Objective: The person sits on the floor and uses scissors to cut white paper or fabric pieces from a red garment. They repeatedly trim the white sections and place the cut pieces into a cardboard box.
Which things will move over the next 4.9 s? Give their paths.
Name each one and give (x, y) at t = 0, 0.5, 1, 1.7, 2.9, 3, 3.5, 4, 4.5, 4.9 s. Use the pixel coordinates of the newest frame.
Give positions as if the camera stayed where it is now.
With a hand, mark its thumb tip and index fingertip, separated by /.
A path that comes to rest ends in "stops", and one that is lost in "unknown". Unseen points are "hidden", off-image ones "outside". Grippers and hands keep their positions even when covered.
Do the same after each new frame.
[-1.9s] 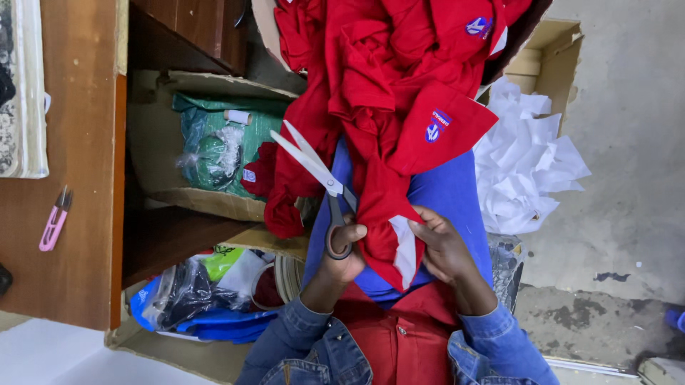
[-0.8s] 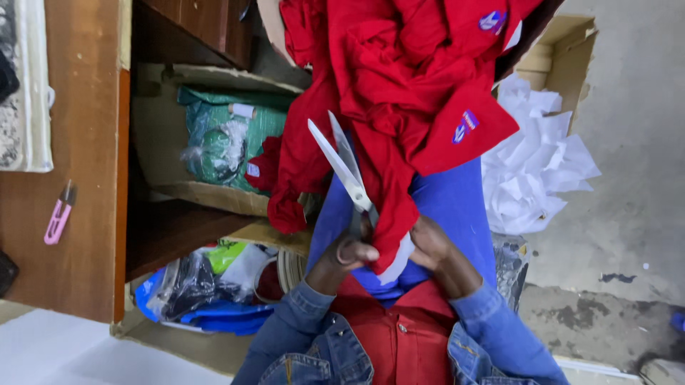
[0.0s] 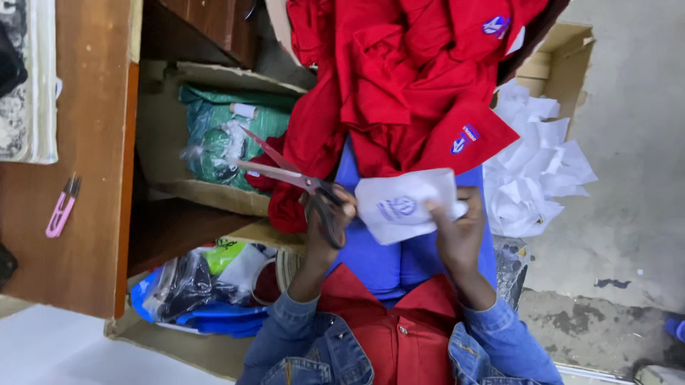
black-handled scissors: (311, 185) (333, 169) (371, 187) (379, 181) (404, 280) (388, 286) (379, 279) (388, 262) (397, 264) (396, 255)
red shirt with logo: (380, 150) (381, 149) (393, 170) (385, 166) (399, 177) (401, 173) (402, 175) (394, 178) (389, 185) (391, 183)
white backing piece: (407, 205) (407, 204) (426, 213) (418, 229) (453, 219) (461, 208) (463, 198) (444, 212) (431, 225) (427, 224)
left hand: (357, 199)/(354, 195) (373, 214)/(366, 197) (402, 234)/(391, 215) (398, 209)/(391, 197) (380, 309)/(371, 306) (357, 319)/(353, 317) (355, 312)/(351, 305) (368, 301)/(363, 294) (388, 303)/(376, 286) (388, 294)/(379, 282)
right hand: (433, 199)/(454, 196) (422, 245)/(451, 226) (427, 228)/(431, 234) (409, 234)/(416, 226) (464, 223)/(458, 222) (464, 224)/(477, 206) (499, 187)/(482, 204) (466, 212)/(454, 219) (446, 245)/(441, 244) (441, 244)/(438, 244)

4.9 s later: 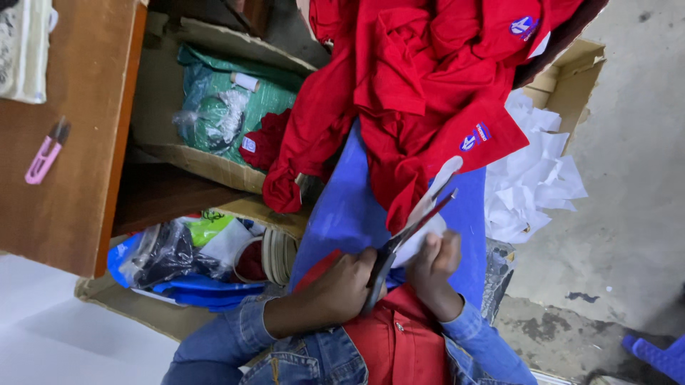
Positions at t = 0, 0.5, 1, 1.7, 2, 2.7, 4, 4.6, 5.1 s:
black-handled scissors: (393, 245) (374, 260) (387, 249) (394, 244) (386, 245) (393, 251) (389, 165) (345, 139) (380, 173)
red shirt with logo: (394, 173) (419, 174) (445, 164) (419, 170) (421, 173) (426, 163) (436, 164) stops
red shirt with logo: (472, 129) (472, 129) (472, 129) (472, 129) (472, 129) (472, 129) (472, 129) (464, 138) (437, 161)
white backing piece: (425, 217) (442, 223) (475, 204) (450, 223) (456, 230) (470, 231) (490, 226) (528, 200) (528, 200)
left hand: (382, 283)/(373, 270) (356, 274)/(335, 260) (360, 283)/(353, 271) (375, 277)/(366, 265) (346, 264)/(348, 251) (369, 282)/(365, 264) (399, 203)/(385, 178) (352, 179)/(334, 173) (397, 219)/(394, 196)
right hand: (437, 238)/(434, 239) (423, 220)/(440, 231) (457, 217)/(484, 250) (432, 244)/(426, 242) (465, 220)/(446, 211) (474, 239)/(468, 225) (493, 209)/(509, 208) (477, 144)/(486, 143) (431, 219)/(414, 216)

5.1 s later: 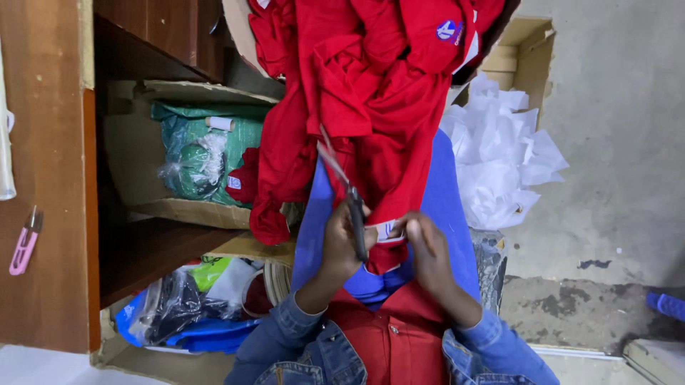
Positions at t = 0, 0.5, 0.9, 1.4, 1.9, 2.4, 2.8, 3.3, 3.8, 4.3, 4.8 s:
black-handled scissors: (350, 192) (319, 192) (297, 184) (348, 181) (361, 201) (387, 193) (388, 243) (400, 267) (403, 263) (404, 263) (405, 257)
red shirt with logo: (401, 171) (396, 176) (391, 161) (401, 150) (409, 162) (411, 159) (422, 168) (442, 171) (431, 172) (422, 175) (426, 177)
white backing piece: (387, 231) (371, 244) (384, 217) (415, 218) (417, 227) (418, 231) (452, 218) (464, 220) (457, 225) (439, 237) (441, 242)
left hand: (376, 234)/(368, 213) (350, 244)/(346, 224) (347, 208)/(328, 198) (383, 222)/(370, 208) (389, 234)/(382, 222) (397, 229)/(389, 207) (388, 280)/(370, 268) (380, 306)/(371, 301) (380, 303)/(373, 291) (394, 299)/(381, 289) (391, 294)/(379, 283)
right hand: (405, 229)/(390, 229) (394, 222)/(399, 234) (399, 214)/(416, 206) (457, 198)/(428, 192) (426, 234)/(429, 224) (423, 223)/(418, 237) (481, 199)/(479, 205) (501, 200)/(492, 208) (478, 224)/(472, 218) (452, 243)/(443, 244) (448, 245)/(447, 239)

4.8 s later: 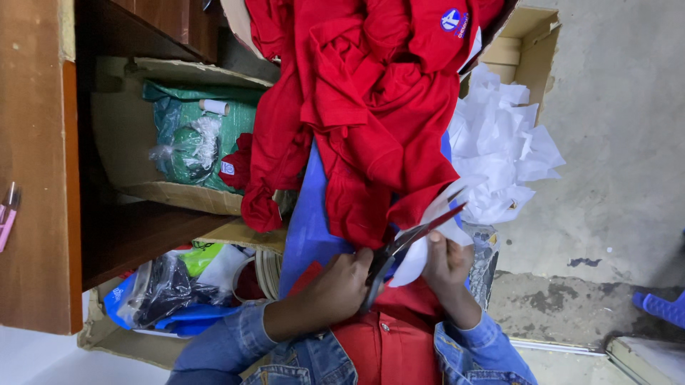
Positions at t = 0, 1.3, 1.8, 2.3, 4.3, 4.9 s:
black-handled scissors: (394, 247) (382, 251) (382, 252) (374, 246) (390, 239) (364, 177)
red shirt with logo: (417, 166) (408, 167) (407, 169) (404, 172) hidden (414, 161)
white backing piece: (430, 232) (442, 219) (442, 226) (442, 233) hidden (505, 146)
left hand: (378, 284)/(367, 272) (357, 288)/(347, 275) (363, 288)/(352, 276) (333, 261)/(335, 255) (366, 275)/(358, 268) (375, 219)/(378, 215)
right hand: (437, 236)/(437, 229) (439, 230)/(438, 239) (423, 245)/(436, 271) (469, 216)/(438, 218) unknown

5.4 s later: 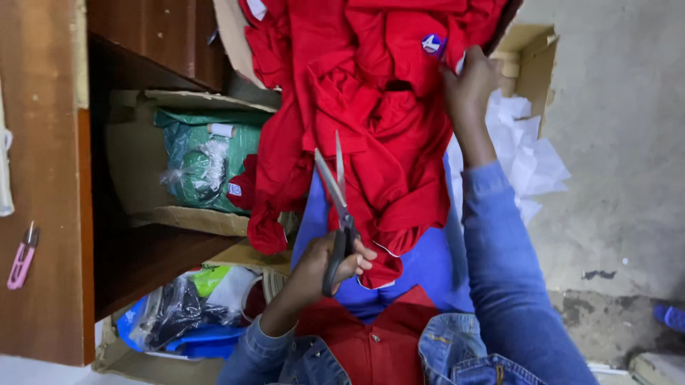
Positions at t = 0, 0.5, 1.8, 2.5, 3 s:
black-handled scissors: (345, 218) (361, 208) (337, 193) (366, 187) (372, 223)
red shirt with logo: (422, 49) (413, 151) (402, 143) (413, 134) (410, 149)
white backing piece: (460, 64) (385, 275) (389, 277) (407, 253) (415, 258)
left hand: (361, 255)/(367, 253) (380, 261)/(365, 237) (364, 228)/(357, 217) (385, 230)/(376, 209) (399, 260)/(394, 239)
right hand: (437, 68)/(462, 70) (379, 283)/(368, 284) (435, 266)/(421, 260) (471, 243)/(458, 234) (408, 265)/(401, 255)

